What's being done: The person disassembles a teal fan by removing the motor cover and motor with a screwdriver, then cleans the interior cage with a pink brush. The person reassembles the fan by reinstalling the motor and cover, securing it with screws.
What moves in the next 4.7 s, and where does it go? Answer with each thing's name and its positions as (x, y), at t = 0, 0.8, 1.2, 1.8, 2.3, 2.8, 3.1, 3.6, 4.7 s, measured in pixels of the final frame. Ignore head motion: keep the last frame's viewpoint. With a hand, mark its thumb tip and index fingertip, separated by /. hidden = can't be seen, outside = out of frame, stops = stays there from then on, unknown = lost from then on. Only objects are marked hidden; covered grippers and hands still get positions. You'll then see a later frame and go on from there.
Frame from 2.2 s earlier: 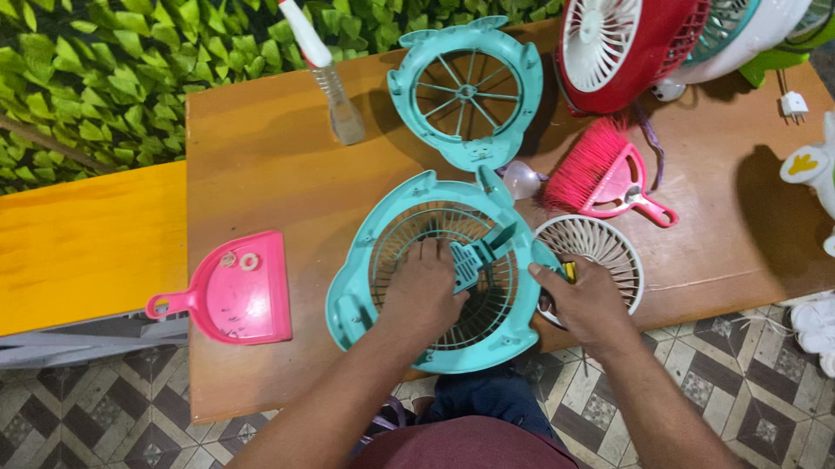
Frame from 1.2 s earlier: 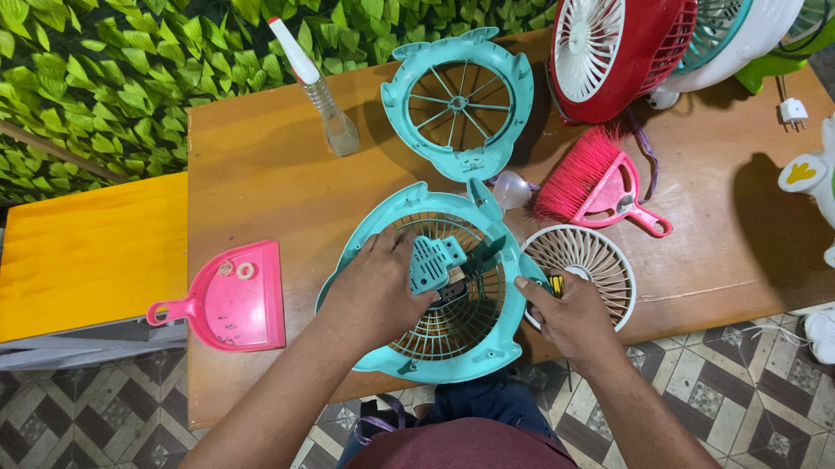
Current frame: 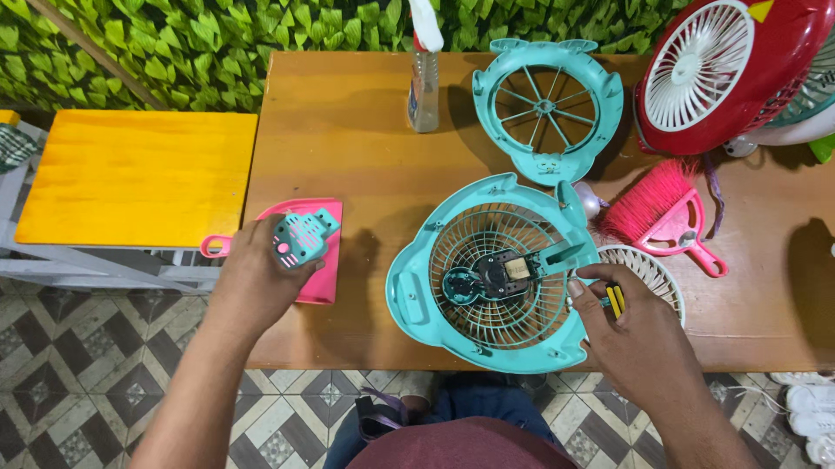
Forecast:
teal fan cage housing: (493, 276) (494, 272) (493, 273) (509, 273) (500, 279) (526, 277) (516, 278) (489, 279) (493, 275)
teal slotted motor cover: (300, 238) (311, 248) (307, 251) (304, 259) stops
yellow and black screwdriver: (613, 301) (603, 304) (621, 296) (657, 264) (573, 243) (588, 261) stops
pink hand brush: (661, 215) (661, 215) (661, 215) (661, 215) (661, 215) (656, 225) (644, 228) (666, 225) (533, 249)
left hand: (319, 265)/(284, 213) (328, 275)/(284, 223) (323, 280)/(274, 219) (433, 286)/(402, 264) (426, 277)/(413, 282) (463, 274)/(425, 234) (497, 304)/(478, 264) (470, 314)/(458, 283) (443, 287)/(438, 292)
right hand: (573, 289)/(586, 282) (563, 292)/(575, 282) (587, 287)/(596, 282) (648, 264)/(645, 278) (585, 249)/(582, 242) (681, 260)/(712, 245) (681, 259)/(696, 260) (725, 241)/(723, 238) (567, 237)/(558, 220)

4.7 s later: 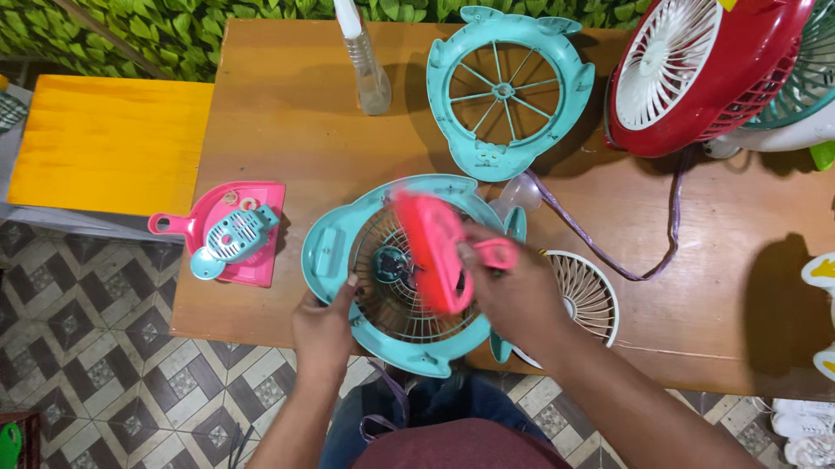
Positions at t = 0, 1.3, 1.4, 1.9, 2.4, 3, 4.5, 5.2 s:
pink hand brush: (441, 250) (377, 293) (383, 295) (404, 255) (453, 257) (432, 304) (454, 287) (379, 305)
left hand: (353, 282)/(354, 285) (334, 282)/(346, 287) (332, 281)/(344, 287) (332, 283)/(340, 284) (332, 292)/(341, 293) (330, 297)/(339, 297) (369, 315)/(367, 304) (374, 325)/(373, 316)
right hand: (456, 245)/(454, 224) (369, 255)/(374, 255) (379, 261)/(390, 264) (407, 224)/(429, 231) (454, 226)/(477, 243) (444, 270)/(468, 297) (423, 261)/(432, 248) (384, 290)/(402, 284)

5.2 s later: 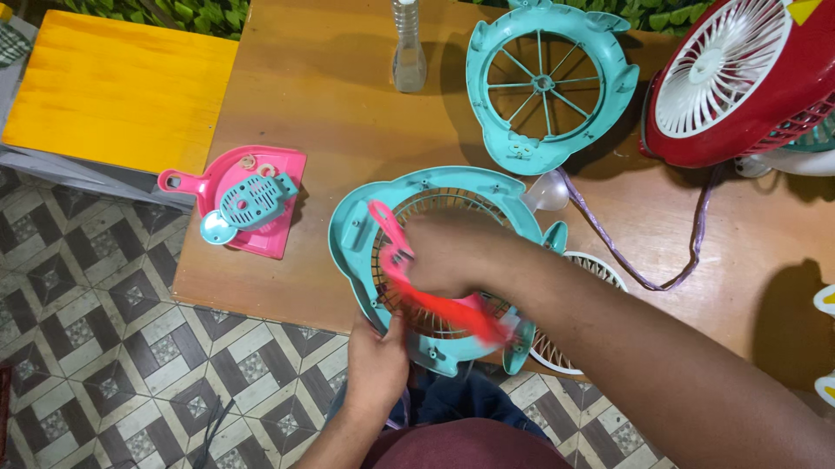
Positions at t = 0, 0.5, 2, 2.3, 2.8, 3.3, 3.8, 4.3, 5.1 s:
teal fan cage housing: (438, 267) (440, 265) (435, 268) (437, 269) (441, 270) (440, 270) (446, 271) (446, 252) (444, 271)
pink hand brush: (428, 293) (431, 300) (424, 255) (388, 272) (419, 295) (404, 210) (410, 196) (407, 303) (466, 330)
left hand: (399, 312)/(398, 302) (402, 301)/(398, 295) (400, 305)/(405, 308) (402, 313)/(407, 308) (396, 306)/(398, 303) (397, 307)/(401, 306) (398, 305)/(402, 310) (379, 314)/(410, 303) (374, 305)/(384, 310)
right hand: (424, 278)/(441, 273) (404, 285)/(408, 283) (445, 271)/(469, 270) (425, 302)/(432, 292) (434, 294)/(452, 291) (410, 194)/(437, 209) (420, 231)/(433, 234) (406, 283)/(436, 288) (483, 343)/(517, 344)

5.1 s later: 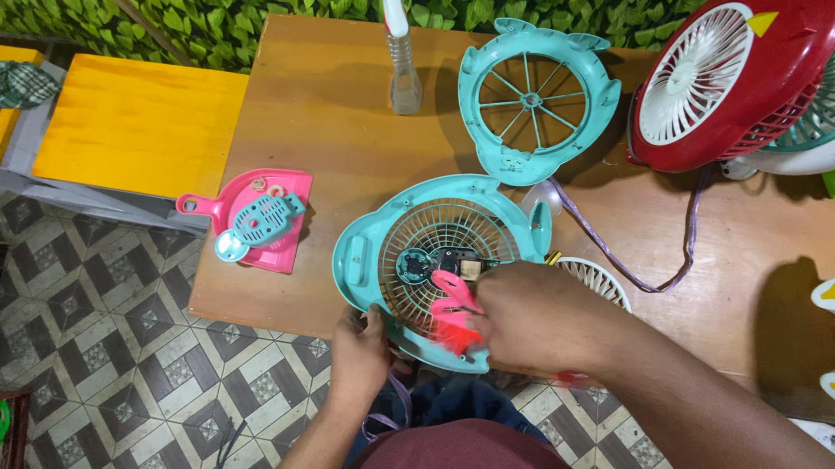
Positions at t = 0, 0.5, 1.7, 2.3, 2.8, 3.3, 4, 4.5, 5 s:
teal fan cage housing: (441, 271) (451, 273) (438, 264) (442, 268) (443, 260) (435, 264) (437, 247) (452, 229) (444, 212)
pink hand brush: (459, 317) (517, 201) (542, 296) (410, 231) (409, 260) (527, 249) (554, 239) (576, 274) (577, 267)
left hand: (376, 305)/(386, 310) (389, 299)/(399, 308) (390, 289)/(394, 301) (328, 250)/(345, 261) (337, 261)/(354, 280) (335, 275)/(329, 252) (386, 298)/(375, 267) (405, 249)/(372, 259) (395, 232)/(371, 244)
right hand: (474, 326)/(507, 328) (522, 200)/(555, 220) (525, 260)/(571, 256) (408, 217)/(428, 232) (412, 239)/(432, 251) (542, 221)/(543, 209) (598, 214)/(573, 212) (606, 279)/(604, 281) (594, 278)/(582, 266)

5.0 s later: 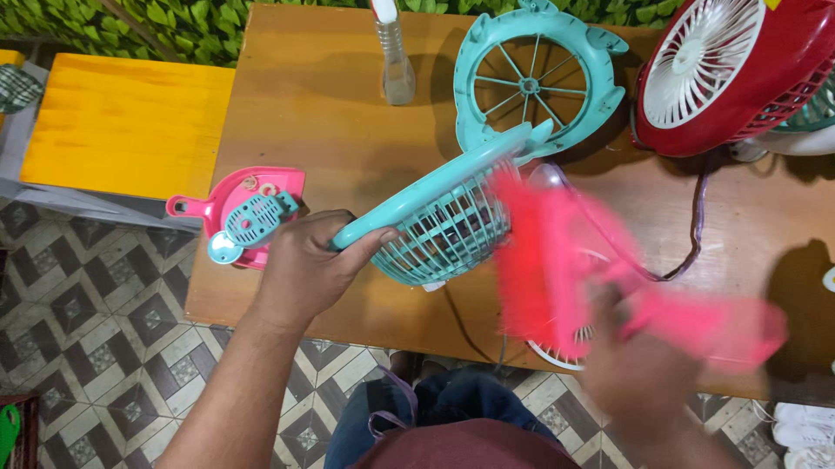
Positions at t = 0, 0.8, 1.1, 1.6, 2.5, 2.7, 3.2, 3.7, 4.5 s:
teal fan cage housing: (437, 215) (410, 211) (395, 206) (388, 200) (385, 200) (387, 200) (383, 201) (379, 204) (426, 308)
pink hand brush: (581, 274) (506, 304) (566, 282) (491, 297) (423, 358) (399, 338) (443, 338) (533, 289) (695, 282)
left hand: (385, 238)/(360, 250) (360, 222)/(343, 246) (338, 205)/(336, 221) (319, 194)/(321, 208) (311, 196)/(314, 216) (313, 198)/(314, 217) (311, 202)/(313, 225) (307, 208)/(310, 228) (375, 371)/(341, 366)
right hand: (600, 286)/(586, 271) (503, 340)/(515, 322) (570, 327)/(566, 298) (516, 316)/(520, 297) (455, 390)/(446, 350) (437, 385)/(425, 335) (480, 369)/(467, 336) (548, 309)/(546, 305) (721, 313)/(702, 339)

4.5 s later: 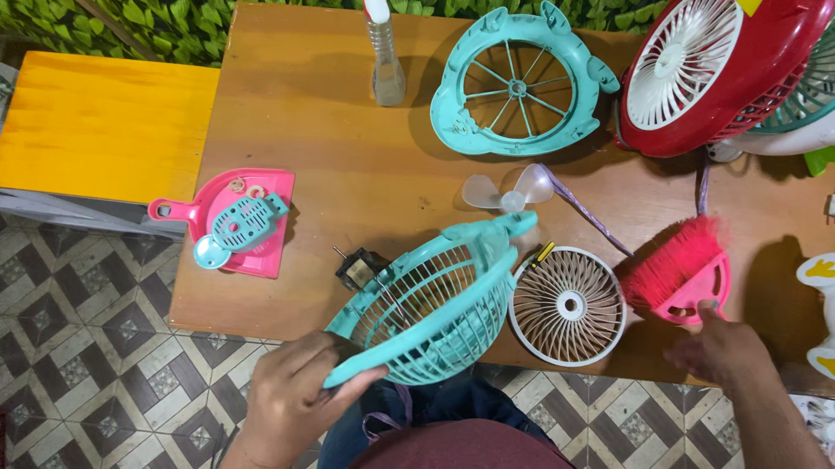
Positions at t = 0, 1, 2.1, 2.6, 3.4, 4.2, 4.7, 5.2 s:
teal fan cage housing: (428, 306) (431, 326) (421, 276) (420, 278) (421, 281) (421, 281) (429, 282) (436, 288)
pink hand brush: (681, 276) (709, 273) stops
small black fan motor: (361, 270) (340, 254) (405, 218) (433, 263) (434, 288) (441, 267) (447, 264) (439, 281)
left hand: (379, 370)/(345, 367) (376, 403)/(384, 370) (362, 373)/(381, 339) (351, 370)/(367, 318) (435, 317)/(417, 267) (387, 259)/(397, 233) (396, 287)/(397, 243) (378, 302)/(387, 271)
right hand: (706, 305)/(689, 331) (347, 283)/(361, 239) (383, 242)/(435, 204) (428, 249)/(435, 242) (461, 279)/(427, 249) (452, 271)/(462, 263) (459, 268)/(469, 259) (446, 285)/(464, 272)

